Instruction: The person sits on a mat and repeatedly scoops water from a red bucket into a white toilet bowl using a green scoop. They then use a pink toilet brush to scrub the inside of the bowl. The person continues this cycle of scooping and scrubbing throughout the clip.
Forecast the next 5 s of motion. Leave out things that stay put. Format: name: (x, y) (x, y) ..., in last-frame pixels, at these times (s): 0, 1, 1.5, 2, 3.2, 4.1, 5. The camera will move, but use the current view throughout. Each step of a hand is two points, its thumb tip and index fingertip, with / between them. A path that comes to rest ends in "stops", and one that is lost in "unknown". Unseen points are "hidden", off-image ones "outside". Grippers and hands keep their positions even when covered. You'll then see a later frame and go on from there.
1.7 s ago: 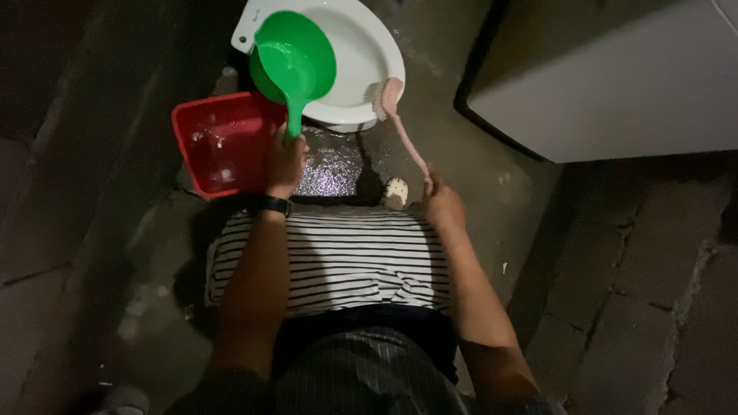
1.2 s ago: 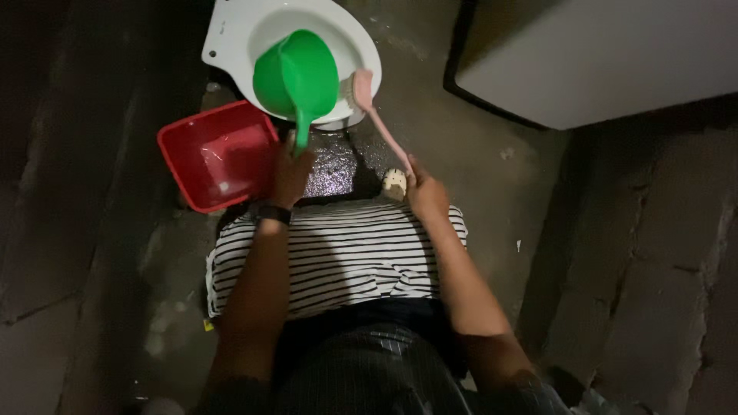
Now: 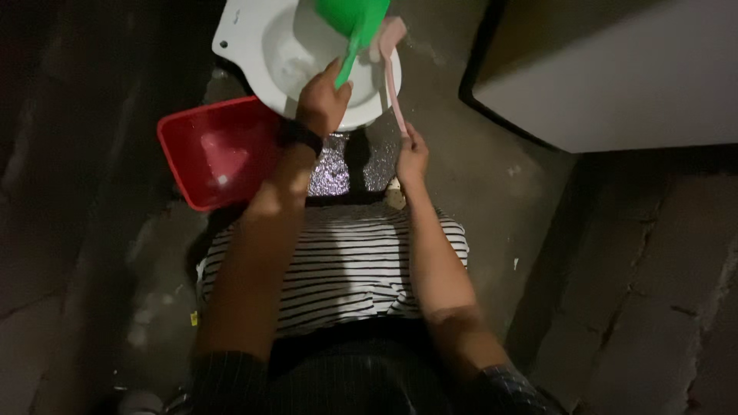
green plastic scoop: (353, 16) (214, 61) (193, 53) (198, 58) (264, 86) (333, 83) (243, 78)
pink toilet brush: (390, 83) (371, 45) (293, 69) (360, 133) (331, 145) (374, 138) (345, 150)
left hand: (347, 82)/(336, 52) (255, 135)/(258, 127) (238, 118)/(237, 108) (239, 120)/(239, 110) (287, 162)/(289, 155) (327, 169)/(320, 149) (287, 152)/(275, 134)
right hand: (406, 135)/(407, 123) (381, 87)/(385, 75) (336, 118)/(331, 102) (396, 180)/(397, 164) (360, 187)/(362, 172) (396, 179)/(398, 164) (374, 194)/(380, 181)

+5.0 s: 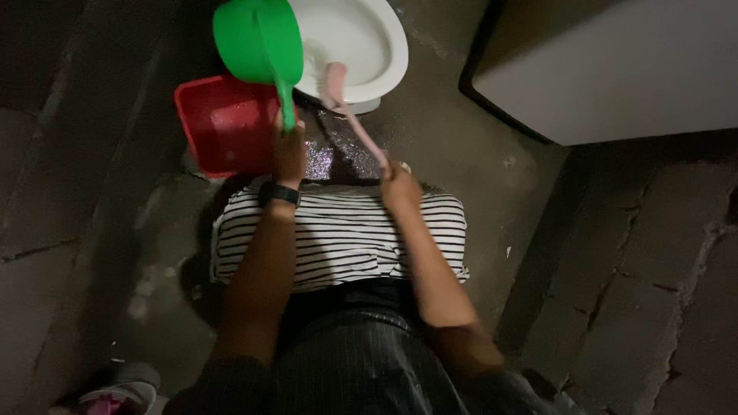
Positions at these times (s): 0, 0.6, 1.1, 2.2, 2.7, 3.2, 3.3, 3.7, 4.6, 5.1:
green plastic scoop: (261, 44) (261, 45) (267, 51) (269, 52) (294, 42) (266, 31) (257, 28) stops
pink toilet brush: (356, 124) (364, 126) (362, 127) (419, 109) (417, 46) (381, 1) outside (405, 37) (385, 29) (348, 8)
left hand: (300, 123)/(288, 104) (297, 121)/(286, 100) (300, 123)/(296, 111) (299, 119)/(293, 104) (312, 118)/(303, 99) (301, 108)/(288, 93) (297, 106)/(284, 92) (296, 102)/(291, 91) (294, 95)/(290, 81) (293, 97)/(286, 82)
right hand: (382, 170)/(389, 158) (391, 170)/(392, 159) (381, 177)/(379, 162) (431, 154)/(433, 137) (427, 91)/(430, 75) (384, 33)/(386, 18) (373, 25)/(376, 8) (407, 85)/(414, 71) (396, 67)/(396, 53) (367, 36)/(367, 25)

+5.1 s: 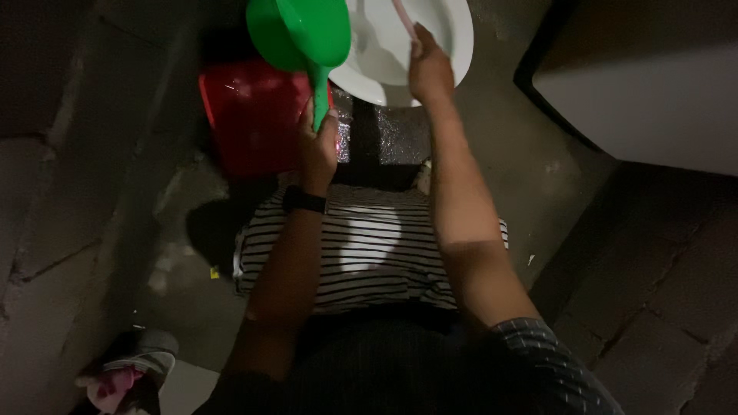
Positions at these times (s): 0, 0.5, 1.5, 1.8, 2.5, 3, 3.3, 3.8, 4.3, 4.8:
green plastic scoop: (301, 35) (300, 37) (271, 31) (273, 32) (282, 34) (311, 46) (303, 39) (328, 58) (351, 53) (353, 63)
pink toilet brush: (401, 12) (394, 14) (369, 40) (374, 28) (362, 100) (404, 126) (388, 127) (385, 120) (370, 131) (381, 125)
left hand: (333, 114)/(327, 94) (329, 112)/(325, 97) (312, 106)/(312, 105) (309, 106)/(311, 103) (316, 114)/(310, 98) (315, 111)/(322, 112) (318, 117)/(314, 106) (328, 136)/(332, 130) (347, 136)/(345, 130) (348, 140)/(346, 131)
right hand: (419, 46)/(419, 32) (412, 51)/(412, 37) (389, 86)/(390, 68) (391, 73)/(393, 56) (384, 150)/(384, 130) (421, 177)/(423, 161) (410, 173)/(410, 155) (407, 168)/(408, 151) (398, 175)/(398, 161) (402, 159)/(402, 142)

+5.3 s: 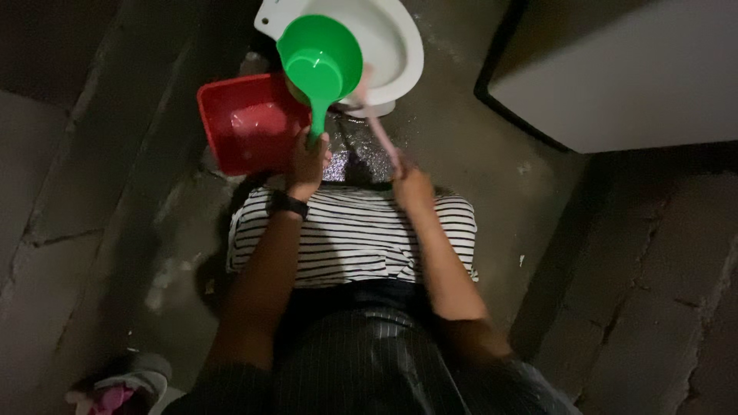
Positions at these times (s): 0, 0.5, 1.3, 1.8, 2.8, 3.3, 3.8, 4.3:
green plastic scoop: (321, 62) (323, 60) (378, 84) (379, 102) (447, 85) (436, 83) (442, 92) (439, 91)
pink toilet brush: (377, 128) (424, 118) (376, 123) (344, 126) (346, 117) (337, 119) (322, 117) (363, 123)
left hand: (325, 133)/(324, 130) (325, 132)/(326, 132) (357, 155)/(358, 150) (351, 148)/(358, 153) (330, 147)/(330, 138) (323, 158)/(329, 140) (311, 153)/(304, 154) (347, 157)/(343, 155)
right hand: (399, 168)/(400, 153) (434, 169)/(441, 161) (367, 167)/(366, 155) (358, 166)/(349, 165) (438, 136)/(445, 132) (431, 134)/(439, 126) (432, 133)/(442, 122) (430, 131)/(439, 119)

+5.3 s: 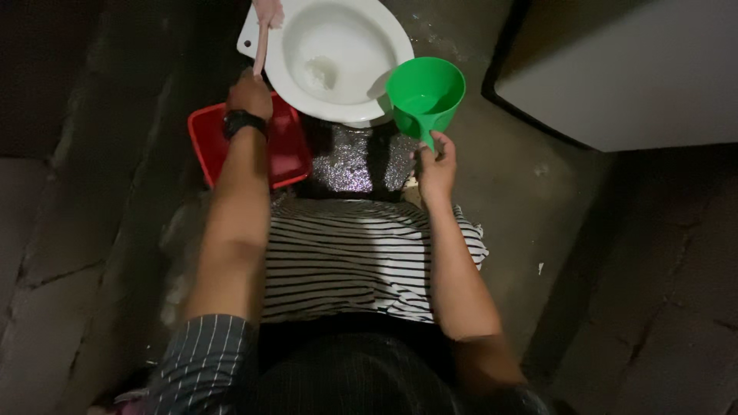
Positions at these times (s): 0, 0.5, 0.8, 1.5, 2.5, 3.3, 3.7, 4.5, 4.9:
green plastic scoop: (426, 98) (429, 91) (428, 89) (432, 90) (434, 88) (448, 87) (453, 82) (444, 83) (434, 84)
pink toilet brush: (261, 48) (301, 34) (348, 52) (355, 70) (346, 60) (383, 110) (341, 68) (281, 45) (269, 66)
left hand: (258, 75)/(258, 73) (294, 63)/(289, 55) (327, 80)/(323, 68) (325, 94)/(328, 88) (326, 84)/(325, 77) (357, 126)/(354, 128) (312, 117)/(317, 101) (266, 80)/(262, 68) (259, 107)/(252, 94)
right hand: (423, 145)/(433, 133) (425, 141)/(434, 130) (425, 141)/(434, 129) (426, 139)/(436, 128) (429, 138)/(438, 128) (433, 140)/(443, 127) (436, 137)/(447, 125) (432, 137)/(442, 126) (425, 138)/(435, 126)

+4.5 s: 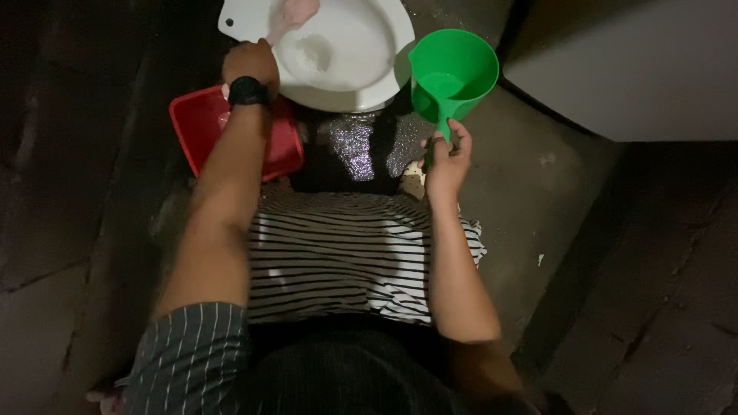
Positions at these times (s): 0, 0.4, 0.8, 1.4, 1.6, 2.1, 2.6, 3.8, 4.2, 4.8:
green plastic scoop: (453, 76) (442, 77) (436, 84) (437, 82) (440, 83) (438, 81) (439, 78) (440, 80) stops
pink toilet brush: (278, 30) (264, 55) (251, 76) (241, 29) (247, 8) (236, 75) (254, 22) (248, 53) (275, 124) (276, 114)
left hand: (263, 68)/(258, 54) (255, 99)/(247, 85) (253, 132)/(250, 117) (239, 62)/(238, 69) (247, 37)/(245, 47) (227, 121)/(226, 124) (245, 59)/(243, 62) (236, 92)/(230, 97) (253, 161)/(249, 162) (249, 150)/(246, 148)

